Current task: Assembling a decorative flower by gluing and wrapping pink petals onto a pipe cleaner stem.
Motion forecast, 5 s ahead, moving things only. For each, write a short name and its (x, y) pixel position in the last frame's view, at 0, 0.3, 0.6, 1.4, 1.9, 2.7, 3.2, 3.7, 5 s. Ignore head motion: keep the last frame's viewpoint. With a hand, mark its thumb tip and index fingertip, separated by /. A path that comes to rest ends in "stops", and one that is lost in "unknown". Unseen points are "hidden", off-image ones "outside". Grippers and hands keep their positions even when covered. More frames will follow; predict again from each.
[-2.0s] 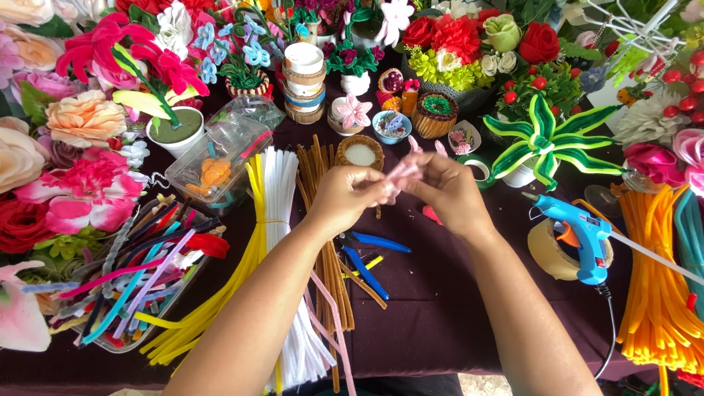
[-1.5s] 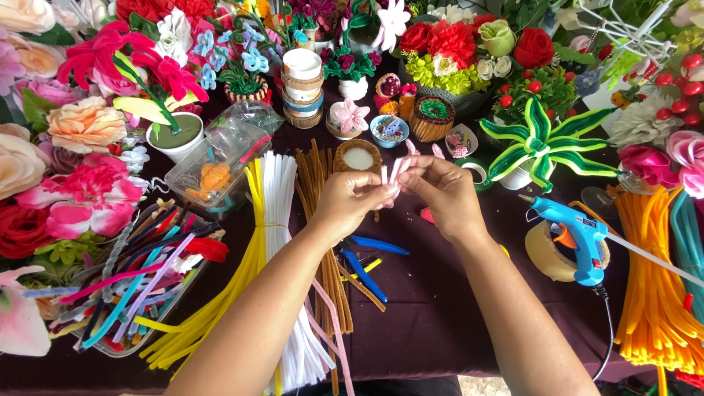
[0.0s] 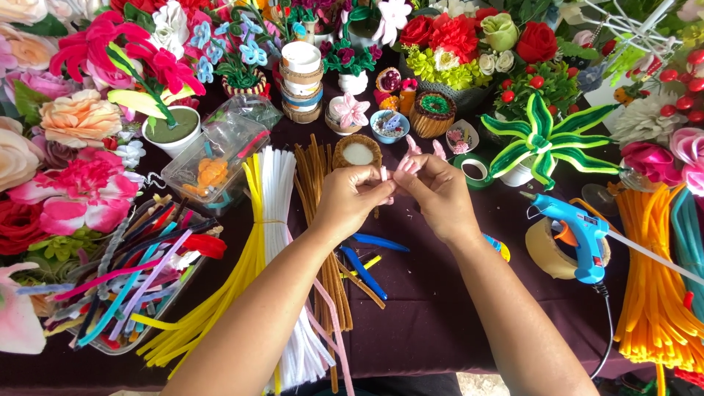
pink pipe cleaner petal: (397, 171) (396, 172) (390, 167) (393, 167) (393, 171) (392, 179) (393, 211) (388, 217) (391, 201)
left hand: (398, 184)/(399, 179) (397, 188)/(399, 181) (395, 182)/(396, 174) (400, 182)/(398, 173) (399, 185)/(396, 175) (396, 196)/(399, 190) (389, 226)/(393, 228) (389, 229)/(394, 229) (389, 213)/(394, 210)
right hand: (392, 172)/(400, 174) (395, 171)/(399, 174) (397, 167)/(400, 163) (406, 162)/(409, 161) (402, 167)/(402, 165) (393, 179)/(396, 174) (393, 224)/(383, 207) (395, 221)/(387, 212) (391, 204)/(386, 198)

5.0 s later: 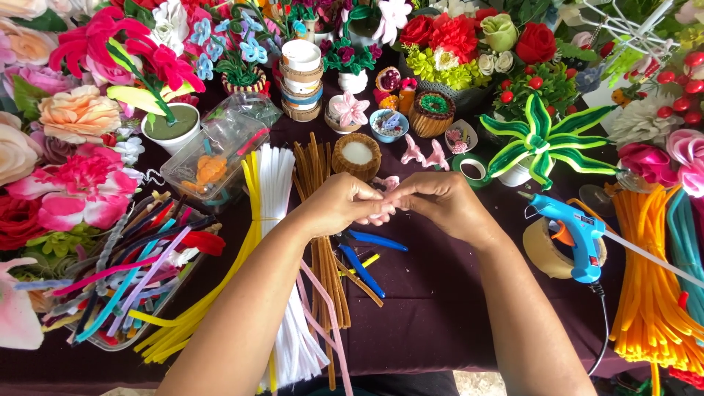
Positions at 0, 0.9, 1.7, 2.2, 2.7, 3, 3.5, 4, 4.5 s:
pink pipe cleaner petal: (391, 199) (390, 177) (382, 207) (391, 197) (406, 210) (415, 198) (392, 174) (404, 185) (405, 197)
left hand: (389, 211)/(393, 209) (391, 187)/(394, 182) (384, 216)/(387, 216) (383, 205)/(377, 222) (390, 208)/(385, 223) (403, 193)/(406, 199) (388, 176)/(398, 172) (401, 196)/(406, 206) (402, 209)/(405, 216)
right hand: (391, 202)/(386, 196) (396, 173)/(397, 168) (388, 212)/(385, 213) (391, 204)/(388, 199) (407, 209)/(400, 208) (415, 194)/(408, 192) (393, 168)/(398, 170) (405, 187)/(400, 181) (403, 199)/(403, 198)

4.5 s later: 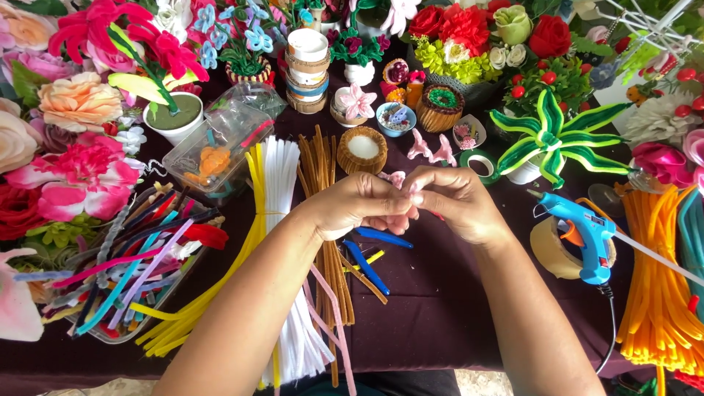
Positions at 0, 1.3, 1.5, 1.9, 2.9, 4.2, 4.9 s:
pink pipe cleaner petal: (412, 195) (399, 196) (394, 195) (393, 174) (385, 150) (396, 183) (404, 166)
left hand: (410, 207)/(413, 214) (399, 199)/(404, 201) (393, 197)/(394, 205) (387, 171)/(395, 171) (390, 156)/(394, 160) (392, 188)/(401, 186) (390, 171)/(398, 164)
right hand: (410, 197)/(411, 196) (402, 188)/(400, 184) (396, 186)/(395, 183) (403, 177)/(404, 173) (399, 162)/(398, 164) (409, 173)/(402, 174) (414, 161)/(402, 167)

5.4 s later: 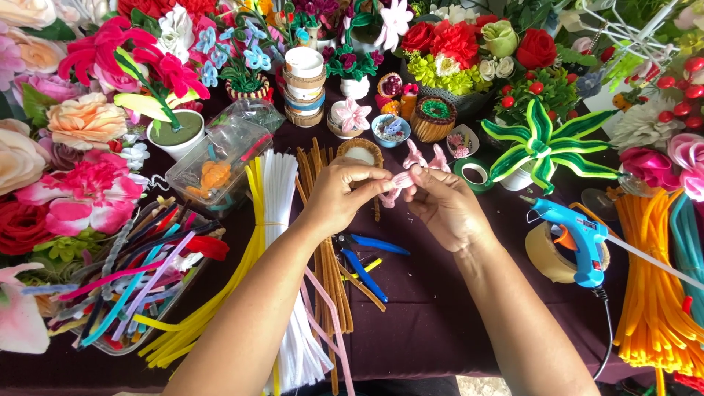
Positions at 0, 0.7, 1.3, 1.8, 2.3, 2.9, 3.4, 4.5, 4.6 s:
pink pipe cleaner petal: (403, 179) (407, 185) (403, 181) (401, 187) (407, 184) (404, 189) (393, 162) (387, 174) (389, 175)
left hand: (388, 181)/(393, 177) (401, 188)/(399, 191) (390, 184)/(393, 182) (394, 194)/(389, 197) (401, 197)/(392, 195) (394, 195)/(391, 193) (389, 175)/(385, 175) (384, 165)/(384, 163) (387, 165)/(388, 162)
right hand: (411, 168)/(409, 183) (415, 167)/(415, 184) (411, 164)/(415, 182) (408, 172)/(410, 185) (415, 167)/(413, 184) (412, 171)/(416, 188) (419, 165)/(408, 174) (393, 180)/(396, 176) (395, 180)/(398, 178)

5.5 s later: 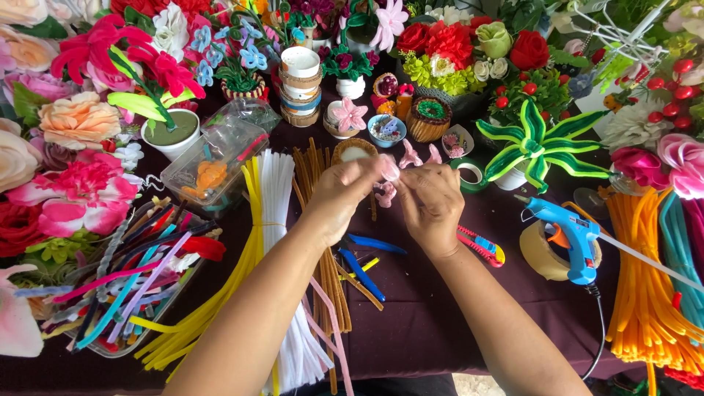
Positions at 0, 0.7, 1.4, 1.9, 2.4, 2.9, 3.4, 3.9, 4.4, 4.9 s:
pink pipe cleaner petal: (388, 168) (395, 174) (399, 188) (387, 157) (359, 151) (383, 166) (389, 173) (387, 166) (394, 167) (394, 169)
pink pipe cleaner petal: (387, 191) (387, 191) (387, 191) (387, 191) (414, 178) (408, 179) (407, 176) (407, 169) (408, 176) (407, 178)
left hand: (385, 163)/(388, 161) (398, 183)/(398, 184) (394, 189)/(391, 185) (392, 172)/(387, 170) (369, 160)/(365, 158) (393, 186)/(393, 173) (392, 190)/(392, 192) (403, 185)/(404, 184) stops
right hand: (398, 178)/(397, 175) (395, 173)/(393, 177) (405, 176)/(404, 183) (397, 172)/(401, 167) (417, 174)/(413, 165) (418, 170)/(410, 163) (418, 167)/(410, 159) (428, 155)/(412, 154) (415, 169)/(411, 179) (415, 169)/(413, 176)

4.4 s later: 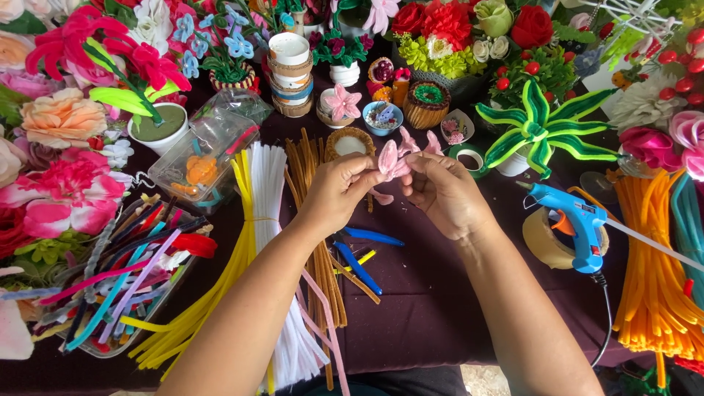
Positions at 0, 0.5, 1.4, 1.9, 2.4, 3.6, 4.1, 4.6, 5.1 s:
pink pipe cleaner petal: (387, 157) (388, 160) (377, 185) (378, 178) stops
pink pipe cleaner petal: (400, 167) (399, 169) (376, 193) (373, 191) (373, 191) hidden hidden hidden hidden
long pink pipe cleaner: (329, 316) (329, 316) (329, 316) (324, 303) (475, 164) (346, 144) (344, 136) (338, 133) (334, 133)
left hand: (392, 176)/(400, 172) (395, 181)/(401, 177) (328, 153)/(328, 146) (318, 146)/(324, 139) (295, 132)/(316, 134) (350, 147)/(356, 130) (348, 144)/(357, 130) (351, 144)/(356, 131) (345, 142)/(348, 128)
right hand: (409, 159)/(405, 170) (409, 159)/(407, 166) (383, 190)/(379, 172) (327, 291)/(312, 302) (470, 159)/(458, 149) (352, 194)/(355, 198) (351, 200)/(355, 203) (352, 194)/(354, 206) (355, 191)/(360, 204)

